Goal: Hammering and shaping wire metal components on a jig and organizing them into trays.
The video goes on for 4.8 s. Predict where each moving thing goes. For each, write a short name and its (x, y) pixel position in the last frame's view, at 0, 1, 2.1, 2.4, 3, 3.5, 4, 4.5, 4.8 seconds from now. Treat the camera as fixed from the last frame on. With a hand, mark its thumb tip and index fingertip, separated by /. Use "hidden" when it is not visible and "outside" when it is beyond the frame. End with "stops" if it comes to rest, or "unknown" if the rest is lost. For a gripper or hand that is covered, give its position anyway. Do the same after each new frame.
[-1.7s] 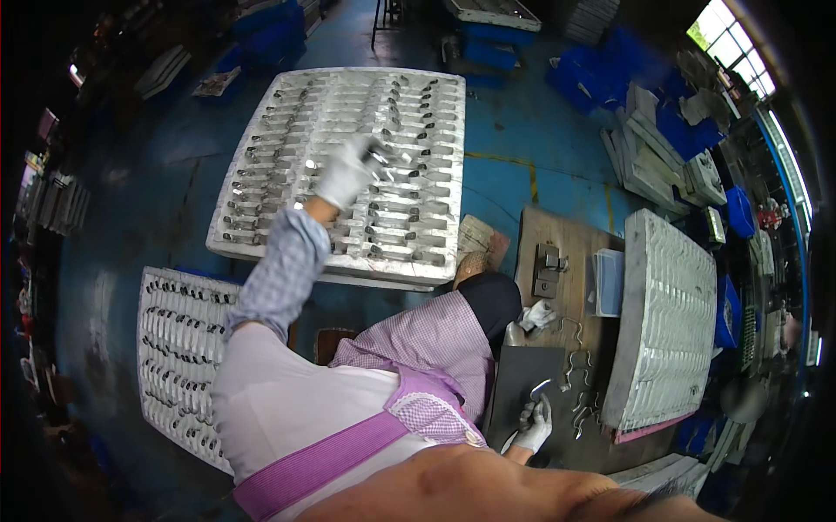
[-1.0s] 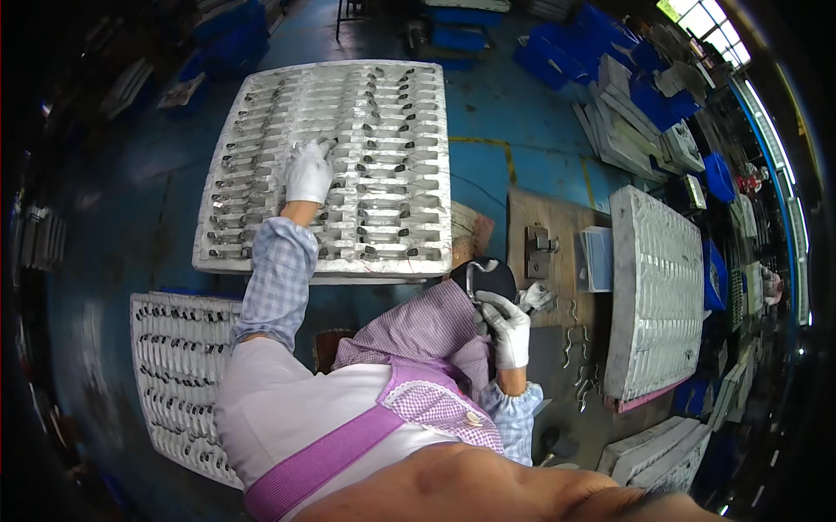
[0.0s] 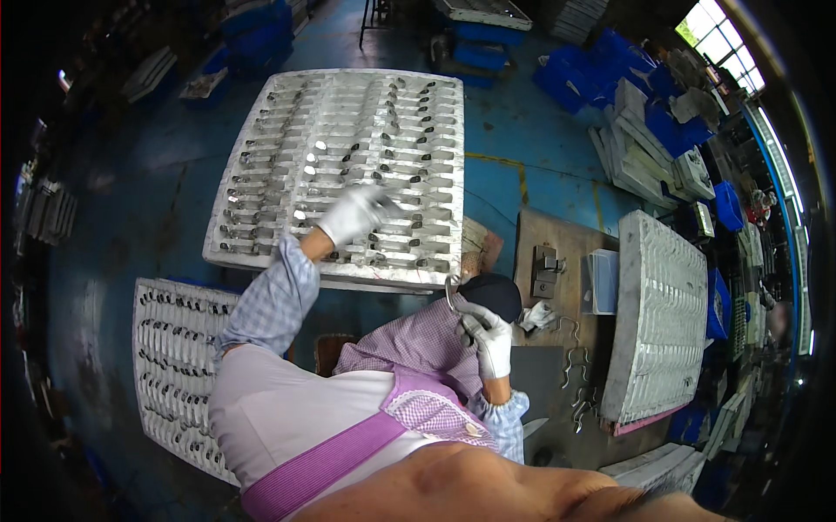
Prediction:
black rubber mallet with wooden handle: hidden (554, 469) (579, 445) (518, 457) (540, 482) stops
crescent-shaped metal gauge plate: (533, 427) (549, 427) (579, 439) (579, 439) (552, 445) (549, 438) (552, 424) (552, 422) (559, 421)
curved chrome handle: (453, 301) (316, 108) hidden hidden hidden hidden hidden hidden hidden
curved chrome handle: (568, 326) (568, 326) (538, 386) (532, 383) (521, 420) (513, 413) (533, 381) stops
left hand: (394, 214)/(403, 194) (335, 110)/(330, 102) (540, 388)/(537, 383) (532, 386)/(529, 381) (539, 408)/(532, 415) (535, 403)/(529, 405) (544, 378)/(544, 366) (541, 376)/(542, 368) (537, 375)/(539, 369)
right hand: (466, 316)/(460, 307) (523, 421)/(525, 414) (583, 453)/(571, 447) (533, 466)/(536, 467) (528, 425)/(545, 428) (522, 417)/(547, 415) (542, 404)/(541, 408) stops

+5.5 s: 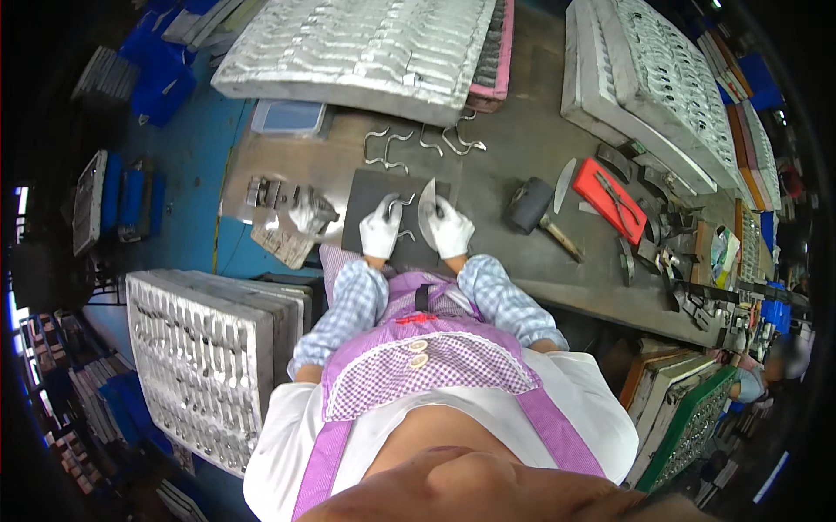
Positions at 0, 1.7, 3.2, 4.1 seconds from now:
black rubber mallet with wooden handle: (537, 213) (470, 170) (526, 197) (479, 198)
crescent-shaped metal gauge plate: (427, 213) (442, 226) stops
curved chrome handle: (447, 137) (384, 201) (392, 170) (399, 182)
left hand: (397, 206)/(396, 196) (381, 206)/(373, 208) (402, 171)/(392, 165) (395, 194)/(386, 186)
right hand: (428, 206)/(434, 200) (459, 188)/(472, 174) (513, 208)/(516, 183) (488, 210)/(503, 210)

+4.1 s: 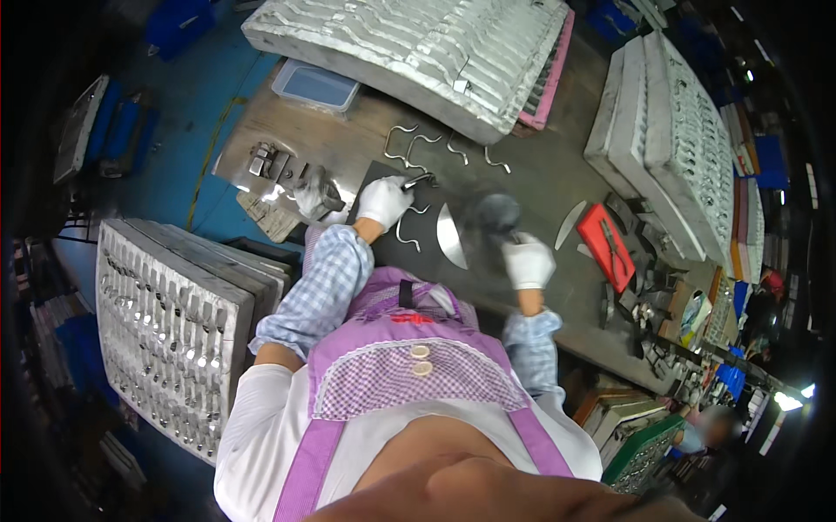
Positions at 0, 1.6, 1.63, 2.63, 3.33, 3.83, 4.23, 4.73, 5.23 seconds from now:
black rubber mallet with wooden handle: (498, 222) (534, 226) (534, 226) (503, 210) (537, 238) stops
crescent-shaped metal gauge plate: (449, 236) (431, 229) (443, 221) (450, 235) (450, 235) (455, 226) (431, 275) (416, 272) (450, 231)
curved chrome handle: (389, 141) (389, 141) (389, 141) (372, 160) (392, 220) (416, 254) (409, 269) (397, 281) (392, 203)
curved chrome handle: (418, 181) (401, 232) (387, 227) (385, 211) stops
left hand: (411, 192)/(402, 181) (402, 207)/(399, 207) (398, 203)/(393, 201) (378, 164)/(364, 158) (392, 196)/(401, 220) (407, 227)/(423, 237) (405, 243)/(416, 245) (392, 250)/(397, 242) (385, 207)/(384, 199)
right hand: (501, 234)/(514, 236) (422, 229)/(439, 197) (430, 231)/(446, 202) (497, 217)/(495, 224) (486, 238)/(506, 224) (444, 229)/(473, 202) (420, 263)/(436, 234) (405, 271)/(419, 236) (417, 243)/(422, 232)

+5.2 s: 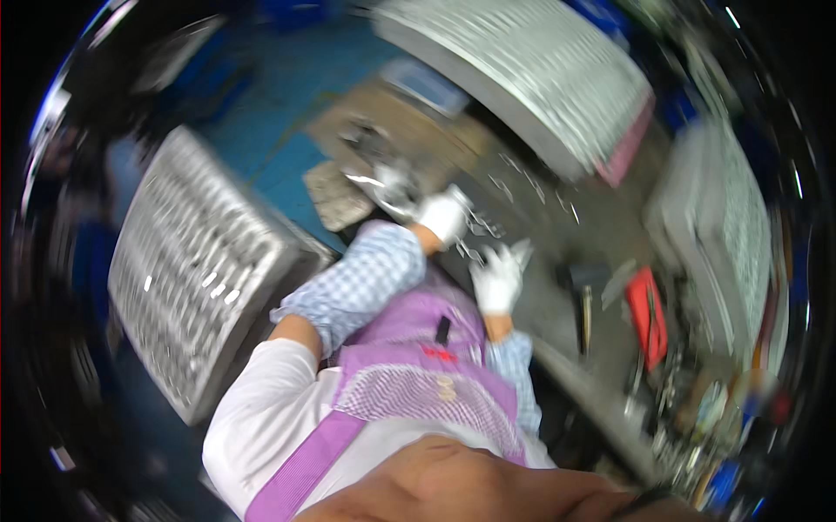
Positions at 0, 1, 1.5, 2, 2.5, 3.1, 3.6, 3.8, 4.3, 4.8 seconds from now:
black rubber mallet with wooden handle: (585, 287) (585, 287) (585, 287) (585, 287) (585, 287) (585, 287) (587, 289) (586, 288) (545, 296) (598, 305)
crescent-shaped metal gauge plate: (517, 254) hidden hidden hidden (523, 279) (523, 279) (523, 279) (523, 279) (523, 279) (512, 272)
curved chrome handle: (468, 217) (129, 256) hidden hidden hidden hidden hidden hidden hidden hidden
curved chrome handle: (507, 173) (507, 173) (507, 173) (507, 173) (507, 173) (507, 173) (505, 168) (479, 218) (482, 234) (509, 266)
curved chrome handle: (459, 217) (449, 218) (241, 225) (139, 229) hidden hidden hidden hidden hidden hidden
left hand: (459, 218)/(460, 212) (145, 245)/(136, 237) (230, 220)/(235, 207) (139, 234)/(138, 234) (200, 126)/(204, 114) (492, 187)/(499, 183) (493, 175)/(483, 166) (476, 206)/(461, 203) (478, 236)/(469, 235) (503, 245)/(510, 262)
right hand: (481, 260)/(489, 251) (448, 212)/(441, 203) (272, 229)/(266, 218) (433, 234)/(428, 223) (453, 264)/(452, 255) (448, 244)/(466, 216) (582, 314)/(602, 309) (580, 290)/(572, 295) (550, 303)/(558, 297) (496, 280)/(524, 260)

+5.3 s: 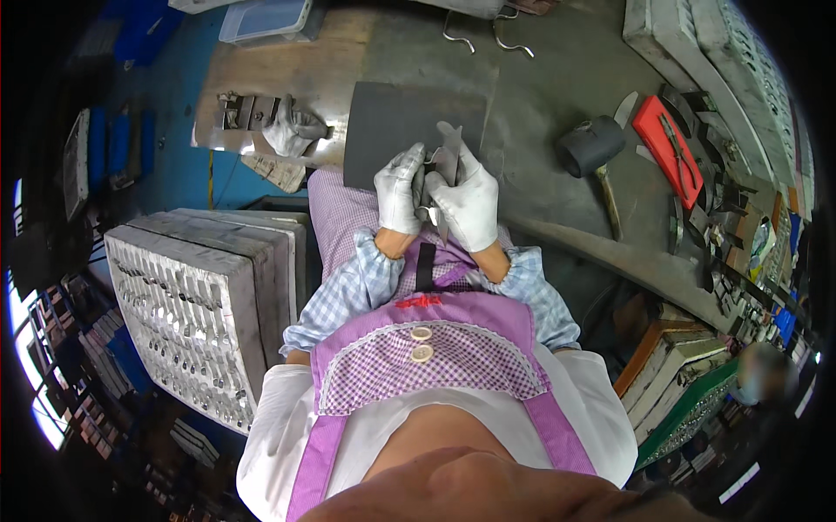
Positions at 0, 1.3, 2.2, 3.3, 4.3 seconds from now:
black rubber mallet with wooden handle: (594, 157) (592, 155) (575, 140) stops
crescent-shaped metal gauge plate: (447, 170) (467, 155) (467, 155) (450, 151) (477, 153)
curved chrome handle: (425, 187) (412, 127) stops
curved chrome handle: (449, 34) (449, 34) (449, 34) (449, 34) (376, 58)
curved chrome handle: (500, 38) (441, 46) (403, 164) (366, 152) (378, 131)
left hand: (415, 149)/(422, 148) (418, 75)/(411, 64) (391, 128)/(423, 148) (368, 123)/(367, 132) (380, 69)/(358, 67)
right hand: (435, 172)/(452, 127) (583, 182)/(606, 169) (492, 162)/(511, 137) (439, 160)/(457, 141) (567, 154)/(579, 145)

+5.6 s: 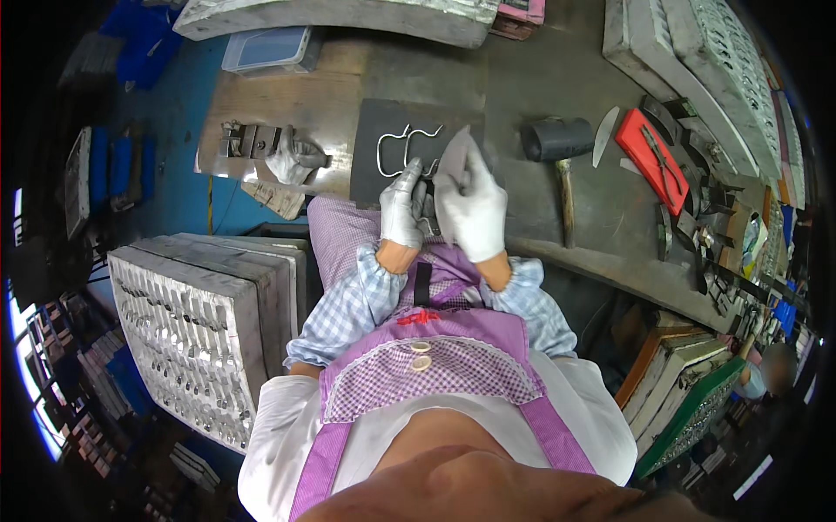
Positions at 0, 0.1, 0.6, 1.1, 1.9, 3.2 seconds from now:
black rubber mallet with wooden handle: (559, 150) (559, 150) (559, 150) (533, 120) (565, 143) (565, 143)
crescent-shaped metal gauge plate: (451, 176) (443, 172) (465, 175) (469, 173) (469, 173) (436, 172)
curved chrome handle: (425, 198) (421, 201) (398, 106) (402, 103) (421, 158) (400, 189)
left hand: (415, 161)/(422, 170) (409, 162)/(416, 168) (414, 109)/(401, 98) (402, 114)/(396, 107) (406, 130)/(431, 145) (399, 161)/(402, 163)
right hand: (442, 179)/(467, 140) (432, 182)/(456, 139) (469, 178)/(482, 151) (535, 128)/(517, 141) (505, 171)/(523, 149) (431, 179)/(443, 144)

